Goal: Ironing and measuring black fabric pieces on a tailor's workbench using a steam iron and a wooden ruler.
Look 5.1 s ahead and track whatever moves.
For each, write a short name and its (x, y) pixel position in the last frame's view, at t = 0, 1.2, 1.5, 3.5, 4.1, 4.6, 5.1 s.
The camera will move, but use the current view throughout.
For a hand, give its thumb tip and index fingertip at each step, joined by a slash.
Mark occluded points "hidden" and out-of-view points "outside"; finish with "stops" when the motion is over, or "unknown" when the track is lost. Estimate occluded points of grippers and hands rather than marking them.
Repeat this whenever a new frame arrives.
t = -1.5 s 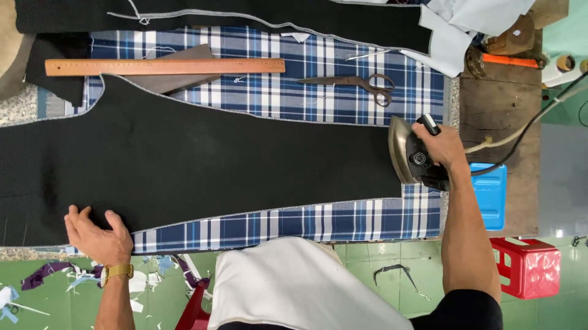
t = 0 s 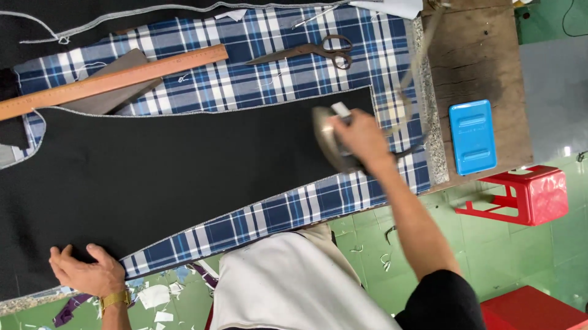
steam iron: (342, 139) (85, 237) (69, 209) hidden hidden hidden hidden
black trouser fabric panel: (156, 179) (170, 164) (184, 184) (192, 172) (186, 173) (199, 160) (210, 159)
left hand: (89, 247)/(69, 246) (84, 250)/(61, 252) (86, 249)/(62, 252) (120, 303)/(112, 307) (48, 287)/(61, 295) (31, 284)/(44, 296) (24, 286)/(34, 288)
right hand: (329, 118)/(344, 126) (83, 258)/(109, 230) (57, 212)/(92, 192) unknown

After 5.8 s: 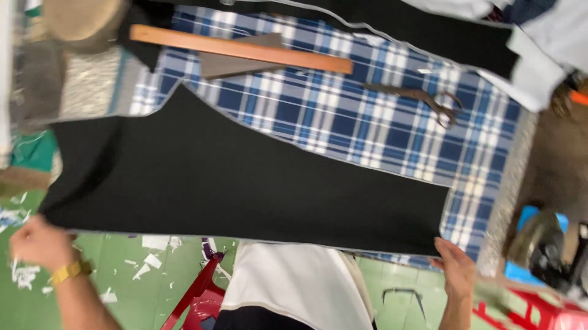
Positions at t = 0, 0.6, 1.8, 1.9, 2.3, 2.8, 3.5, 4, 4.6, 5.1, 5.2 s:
black trouser fabric panel: (239, 183) (253, 164) (257, 159) (255, 155) (256, 167) (294, 132) outside stops
left hand: (34, 217)/(34, 218) (81, 111)/(85, 107) (168, 151)/(179, 170) (172, 146)/(180, 165) (176, 174)/(172, 159) (133, 86)/(124, 69) outside (256, 76)/(251, 65) (293, 101)/(290, 101) (220, 205)/(213, 193) (226, 154)/(213, 128)
right hand: (438, 243)/(437, 240) (445, 209)/(441, 215) (413, 211)/(403, 227) (411, 205)/(407, 219) (437, 212)/(434, 204) (514, 189)/(512, 178) (502, 80)/(511, 79) (376, 107)/(376, 102) (386, 172)/(390, 173) (468, 264)/(473, 268) (465, 236)/(474, 236)

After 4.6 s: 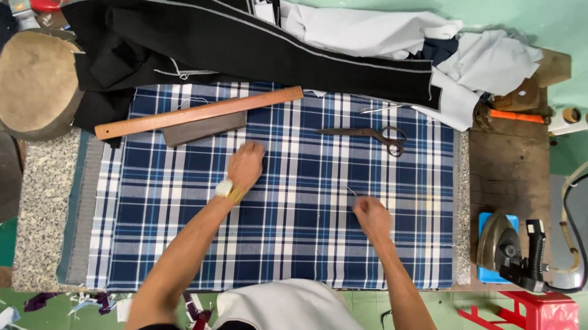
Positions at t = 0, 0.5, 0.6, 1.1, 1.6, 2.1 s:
wooden ruler: (200, 113) (200, 113) (200, 113) (209, 119) stops
left hand: (261, 156)/(258, 156) (203, 273)/(195, 261) (203, 221)/(187, 198) (218, 138)/(202, 108) (199, 104)/(197, 95) (183, 91)/(184, 93)
right hand: (357, 207)/(361, 206) (448, 279)/(453, 282) (439, 254)/(447, 252) (376, 147)/(395, 136) (378, 147)/(397, 134) (383, 206)/(395, 195)

